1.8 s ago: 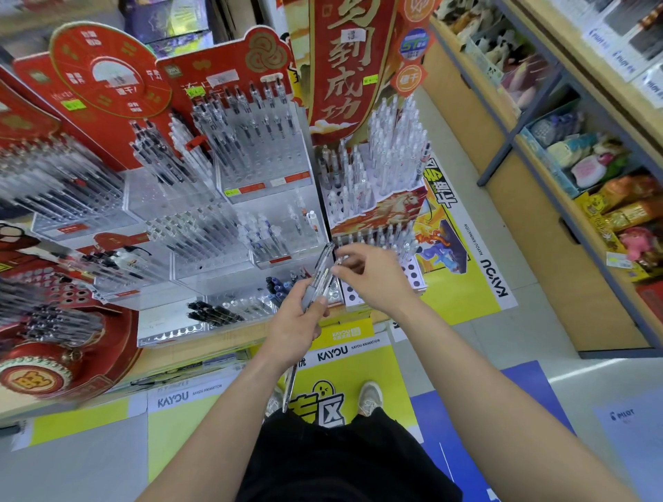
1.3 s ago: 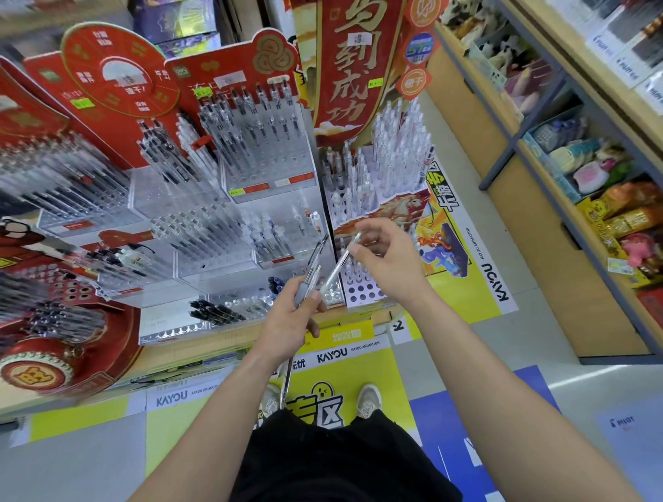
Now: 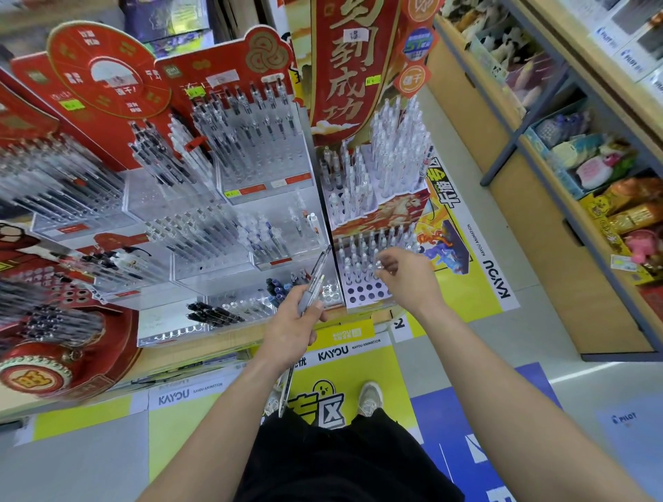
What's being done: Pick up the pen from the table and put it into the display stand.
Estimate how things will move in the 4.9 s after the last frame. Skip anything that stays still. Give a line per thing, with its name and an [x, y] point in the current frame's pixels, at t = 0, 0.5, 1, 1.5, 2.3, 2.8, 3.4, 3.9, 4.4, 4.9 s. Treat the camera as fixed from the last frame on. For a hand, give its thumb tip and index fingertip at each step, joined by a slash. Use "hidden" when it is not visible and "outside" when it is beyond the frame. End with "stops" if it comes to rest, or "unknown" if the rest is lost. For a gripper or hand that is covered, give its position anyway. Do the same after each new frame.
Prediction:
small bunch of pens: [310, 292] [319, 294] [265, 303] [117, 336] outside outside outside outside outside outside
black-topped clear pen: hidden [332, 268] [301, 234] [122, 247] outside outside outside outside outside hidden
left hand: [318, 300]/[318, 287] [329, 298]/[333, 290] [274, 300]/[283, 298] [125, 327]/[138, 323] outside outside outside outside outside outside
right hand: [378, 270]/[380, 257] [331, 251]/[339, 238] [307, 219]/[306, 206] [113, 236]/[110, 224] outside outside outside outside outside outside

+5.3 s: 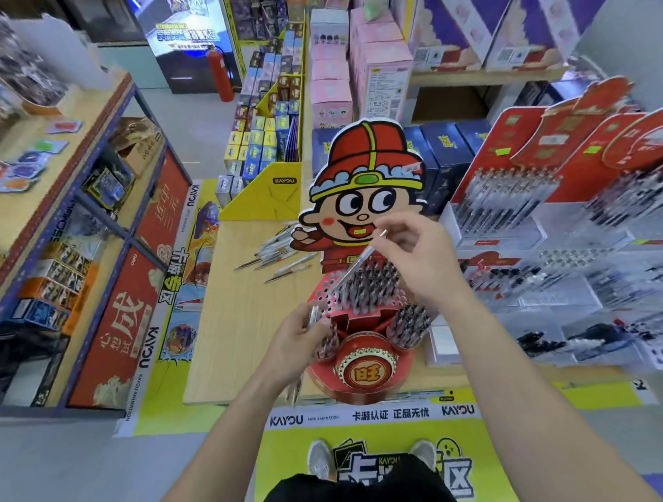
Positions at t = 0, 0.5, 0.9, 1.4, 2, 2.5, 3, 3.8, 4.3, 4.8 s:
small bunch of pens: [312, 324] [423, 271] [469, 248] [463, 247] [463, 241] [504, 229] hidden hidden hidden hidden
silver clear pen: [357, 263] [559, 199] [565, 190] [565, 190] [537, 207] hidden hidden hidden hidden hidden
white gel pen: hidden hidden hidden hidden [474, 233] [521, 223] [599, 219] outside outside outside
clear pen with black ink: hidden hidden hidden hidden [458, 235] [502, 223] [506, 233] outside outside outside
left hand: [324, 318]/[328, 303] [435, 267]/[440, 269] [479, 241]/[488, 244] [466, 248]/[471, 257] [468, 241]/[475, 239] [515, 227]/[518, 225] [515, 231]/[525, 232] outside outside outside
right hand: [373, 241]/[373, 227] [574, 181]/[588, 168] [574, 171]/[580, 159] [573, 172]/[581, 162] [537, 191]/[538, 179] [537, 210]/[532, 200] [605, 198]/[619, 188] outside outside outside

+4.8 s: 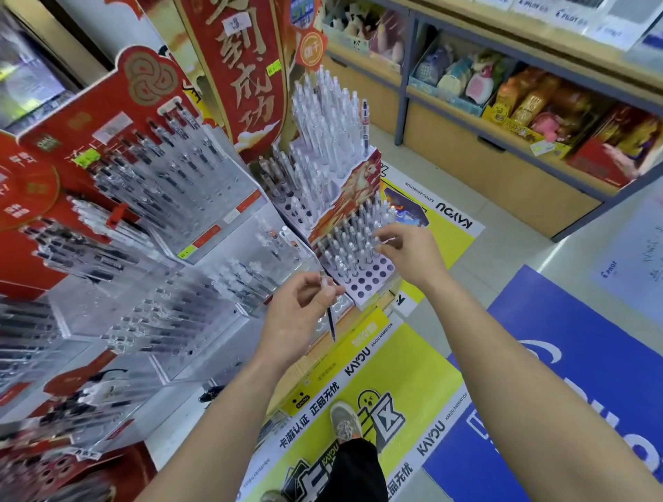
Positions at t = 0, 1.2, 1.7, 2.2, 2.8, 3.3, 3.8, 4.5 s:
clear pen with black ink: [328, 308] outside outside outside outside outside hidden hidden
left hand: [329, 287]/[331, 283] outside outside outside outside outside outside outside
right hand: [379, 248]/[375, 238] outside outside outside outside outside outside outside

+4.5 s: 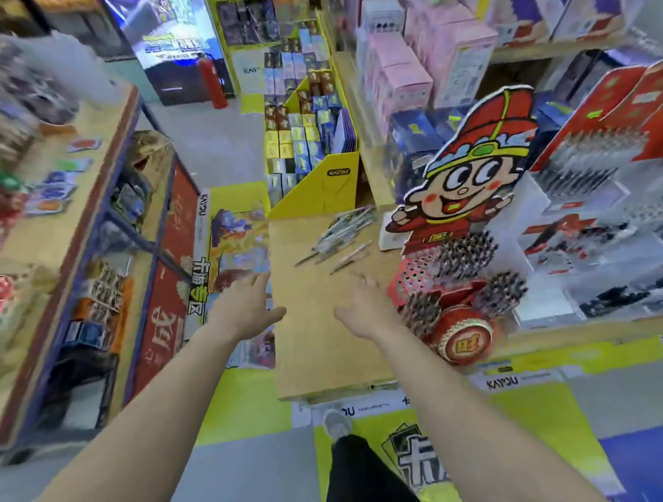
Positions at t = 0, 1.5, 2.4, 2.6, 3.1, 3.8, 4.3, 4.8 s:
loose pile of pens: [340, 236] [338, 230] [330, 244] [331, 246] [332, 237] [340, 236] [336, 235] [333, 236]
left hand: [287, 306]/[268, 266] [326, 230]/[335, 219] [323, 234]/[329, 223] [321, 233]/[330, 223] [316, 241]/[322, 223] [337, 237]/[343, 222] [341, 234]/[337, 219] [338, 233]/[339, 217]
right hand: [335, 305]/[352, 272] [327, 250]/[352, 242] [337, 218]/[357, 211] [334, 212]/[354, 205] [345, 233]/[360, 225] [335, 245]/[356, 238] [329, 243]/[348, 233] [329, 245]/[346, 232]

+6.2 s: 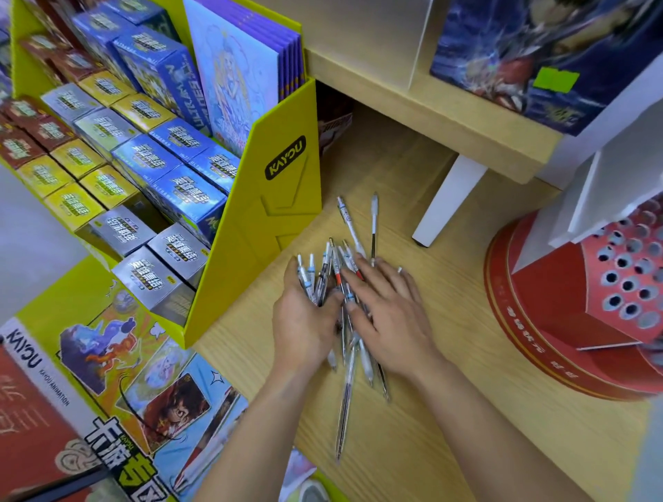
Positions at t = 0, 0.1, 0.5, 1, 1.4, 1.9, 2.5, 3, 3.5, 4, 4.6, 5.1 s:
loose pile of pens: [352, 300] [354, 302] [355, 309] [351, 319] [371, 315] stops
handful of pens: [313, 282] [311, 280] [316, 288] [287, 314] [300, 331] [448, 454] outside outside outside outside outside outside
black-topped clear pen: hidden hidden hidden [321, 294] [360, 299] outside hidden hidden outside outside outside hidden
left hand: [338, 292]/[313, 267] [336, 290]/[313, 268] [331, 302]/[321, 278] [308, 325]/[300, 310] [325, 349]/[324, 319] [492, 497]/[481, 438] outside outside outside outside outside outside
right hand: [352, 299]/[343, 264] [350, 300]/[342, 266] [352, 301]/[355, 262] [333, 298]/[341, 268] [348, 291]/[367, 263] outside unknown

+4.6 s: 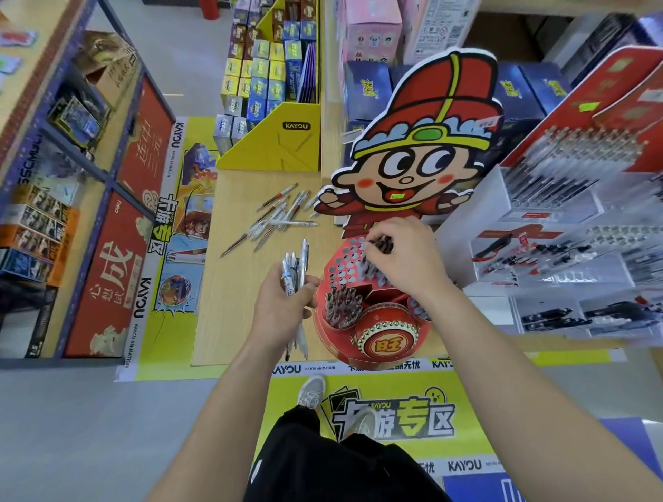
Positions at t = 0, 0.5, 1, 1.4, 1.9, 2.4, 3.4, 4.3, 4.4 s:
handful of pens: [294, 282] [313, 277] [329, 274] [395, 280] outside outside outside outside outside
white gel pen: [304, 264] [328, 252] [364, 239] [506, 257] outside outside outside hidden hidden
left hand: [311, 284]/[307, 271] [331, 275]/[328, 262] [350, 275]/[352, 267] [413, 286]/[417, 287] outside outside outside outside outside
right hand: [365, 242]/[367, 246] [360, 227]/[363, 237] [372, 216]/[374, 197] [518, 224]/[520, 202] outside outside outside outside outside

